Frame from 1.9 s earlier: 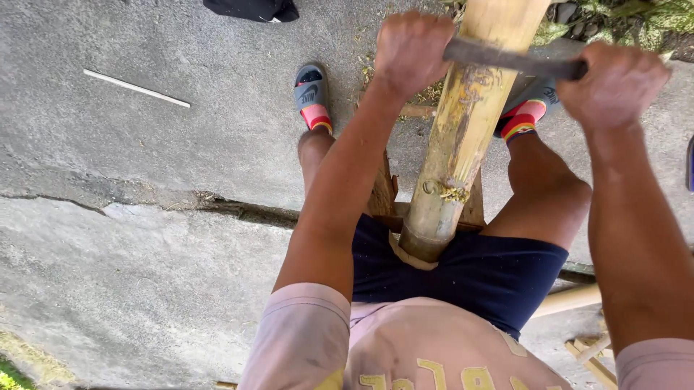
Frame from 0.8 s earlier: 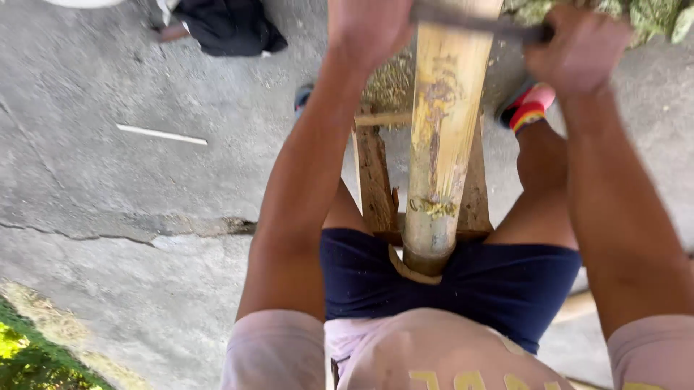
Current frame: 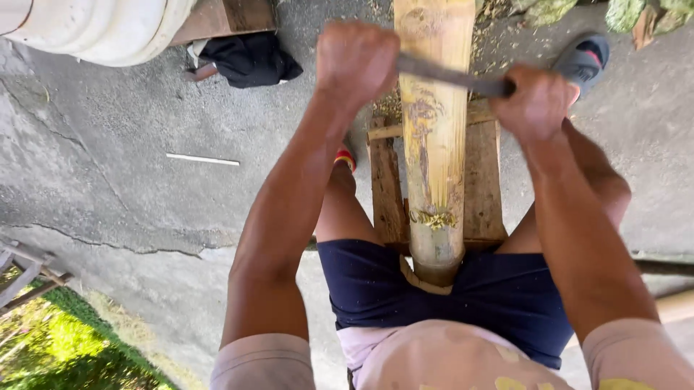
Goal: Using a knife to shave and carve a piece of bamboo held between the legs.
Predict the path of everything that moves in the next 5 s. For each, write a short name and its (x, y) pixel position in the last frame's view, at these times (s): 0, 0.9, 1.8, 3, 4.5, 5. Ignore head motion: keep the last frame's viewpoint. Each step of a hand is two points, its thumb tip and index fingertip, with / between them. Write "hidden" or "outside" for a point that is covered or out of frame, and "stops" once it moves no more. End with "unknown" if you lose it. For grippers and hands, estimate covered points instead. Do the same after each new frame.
long dark-bladed knife: (455, 78) (451, 134) (454, 113) (454, 183) (456, 100) (455, 63)
left hand: (370, 51)/(372, 59) (414, 135)/(392, 131) (418, 125)/(389, 121) (427, 194)/(404, 189) (427, 101)/(398, 104) (426, 67)/(395, 64)
right hand: (511, 82)/(511, 91) (458, 136)/(474, 131) (452, 114)/(475, 118) (457, 183)/(469, 186) (461, 100)/(477, 107) (469, 75)/(484, 77)

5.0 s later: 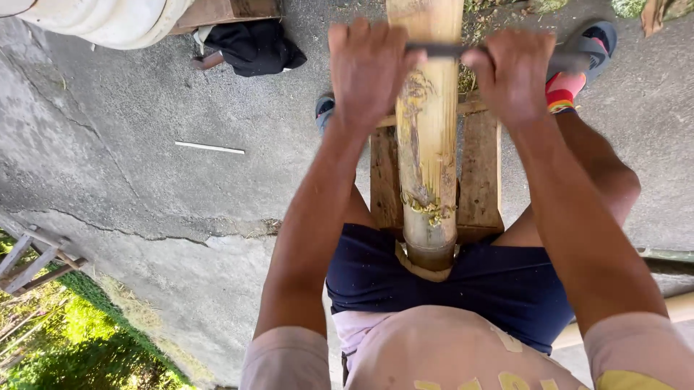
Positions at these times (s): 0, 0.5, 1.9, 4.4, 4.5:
long dark-bladed knife: (455, 51) (453, 42) (452, 38) hidden (429, 21)
left hand: (426, 54)/(396, 51) (422, 52)/(397, 34) (405, 53)/(378, 31) (388, 15)/(379, 15) unknown
right hand: (469, 63)/(484, 66) (471, 52)/(484, 46) (456, 39)/(489, 41) unknown

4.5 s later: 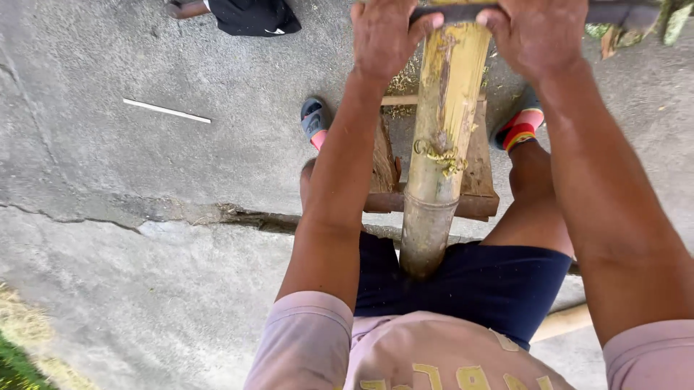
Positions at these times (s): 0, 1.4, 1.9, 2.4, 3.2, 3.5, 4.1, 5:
long dark-bladed knife: (477, 12) outside (483, 44) (473, 169) outside (481, 101) (489, 57) (466, 156)
right hand: (488, 24)/(507, 18) outside (490, 47)/(516, 64) (476, 171)/(496, 172) outside (486, 109)/(517, 126) (497, 65)/(531, 85) (469, 159)/(495, 168)

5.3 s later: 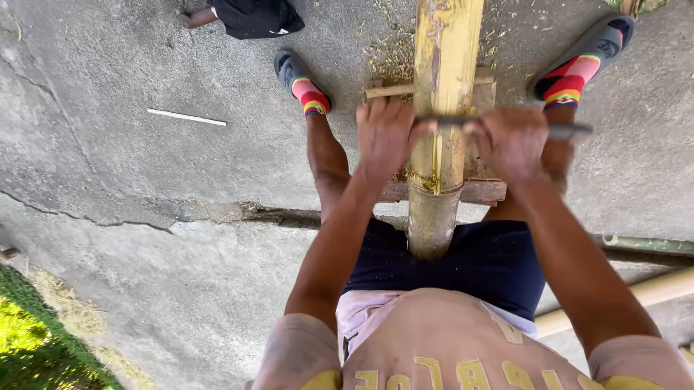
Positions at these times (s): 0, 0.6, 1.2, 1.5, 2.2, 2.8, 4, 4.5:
long dark-bladed knife: (462, 121) (459, 140) (456, 150) (466, 73) (456, 176) (456, 146) (455, 178) (455, 176)
left hand: (437, 128)/(409, 124) (437, 143)/(412, 140) (431, 150)/(402, 147) (441, 78)/(409, 74) (431, 178)/(406, 174) (437, 145)/(411, 142) (434, 181)/(412, 179) (428, 175)/(405, 172)
right hand: (465, 128)/(487, 135) (462, 142)/(481, 148) (459, 145)/(477, 154) (472, 80)/(487, 85) (458, 175)/(474, 180) (462, 140)/(477, 148) (460, 179)/(472, 180) (457, 176)/(471, 174)

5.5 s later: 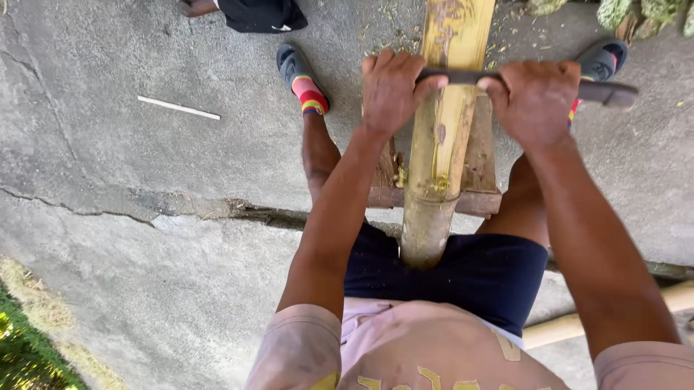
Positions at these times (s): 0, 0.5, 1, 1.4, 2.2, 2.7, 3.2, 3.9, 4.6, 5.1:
long dark-bladed knife: (477, 78) (482, 44) (487, 9) (477, 95) (462, 159) (478, 69) (475, 123) (472, 186) (477, 128) (482, 80)
right hand: (484, 82)/(512, 94) outside (505, 23)/(536, 10) (488, 103)/(526, 116) (467, 164)/(497, 174) (481, 79)/(515, 90) unknown

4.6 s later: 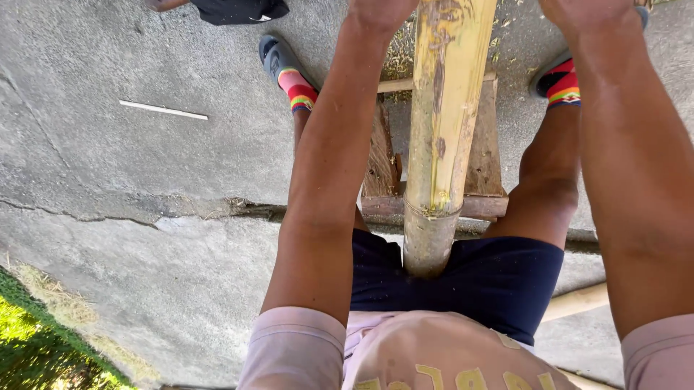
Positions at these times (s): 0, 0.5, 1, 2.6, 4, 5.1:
long dark-bladed knife: (479, 132) (483, 81) (470, 195) (503, 39) (468, 197) (474, 43)

